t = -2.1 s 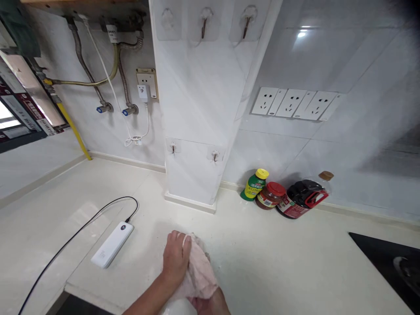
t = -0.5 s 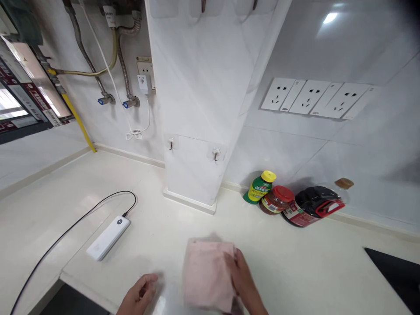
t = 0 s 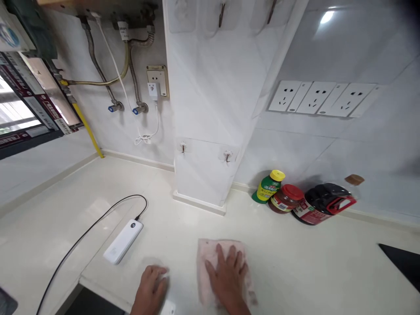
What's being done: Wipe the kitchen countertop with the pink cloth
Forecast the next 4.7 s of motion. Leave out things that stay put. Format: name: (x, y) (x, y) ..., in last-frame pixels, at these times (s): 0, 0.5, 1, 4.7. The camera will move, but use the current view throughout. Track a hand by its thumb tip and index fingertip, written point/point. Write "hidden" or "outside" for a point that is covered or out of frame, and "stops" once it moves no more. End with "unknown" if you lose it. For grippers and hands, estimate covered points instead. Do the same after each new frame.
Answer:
pink cloth: (222, 271) (172, 295) outside outside
left hand: (166, 277)/(167, 274) (149, 279)/(153, 271) (156, 276)/(160, 267) unknown
right hand: (204, 254)/(208, 246) outside/(158, 288) (279, 311)/(300, 305) outside

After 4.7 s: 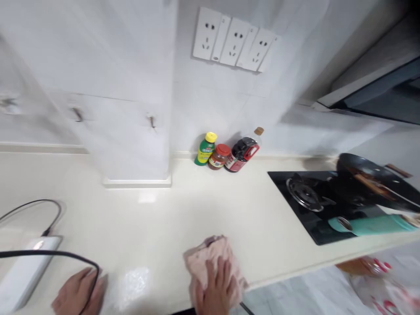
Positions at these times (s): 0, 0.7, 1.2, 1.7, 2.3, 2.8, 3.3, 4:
pink cloth: (214, 270) (160, 215) (103, 233) (113, 232) outside (140, 287) (171, 257) (207, 222)
white power bank: (28, 271) (28, 271) (30, 283) (3, 307) outside outside (24, 288) (28, 264)
right hand: (199, 281)/(208, 262) (144, 219)/(154, 207) (89, 253)/(89, 242) (101, 252)/(100, 238) outside outside/(104, 314) unknown

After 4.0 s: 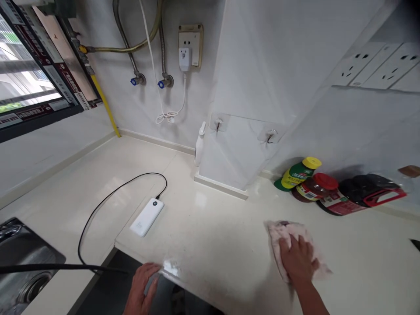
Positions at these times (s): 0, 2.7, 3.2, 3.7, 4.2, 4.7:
pink cloth: (294, 249) (373, 269) (377, 258) outside (267, 261) (236, 249)
right hand: (241, 247)/(244, 239) (344, 257)/(344, 252) (368, 262)/(363, 254) outside/(331, 305) (266, 282)/(261, 264) (220, 262)/(223, 246)

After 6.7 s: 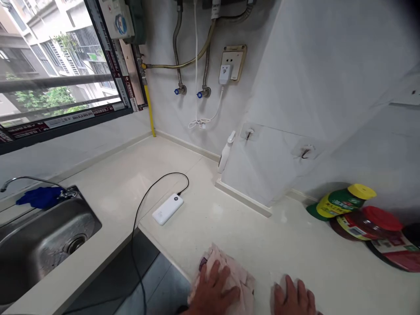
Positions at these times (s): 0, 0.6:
pink cloth: (223, 280) (164, 240)
left hand: outside/(234, 294) (164, 258)/(171, 238)

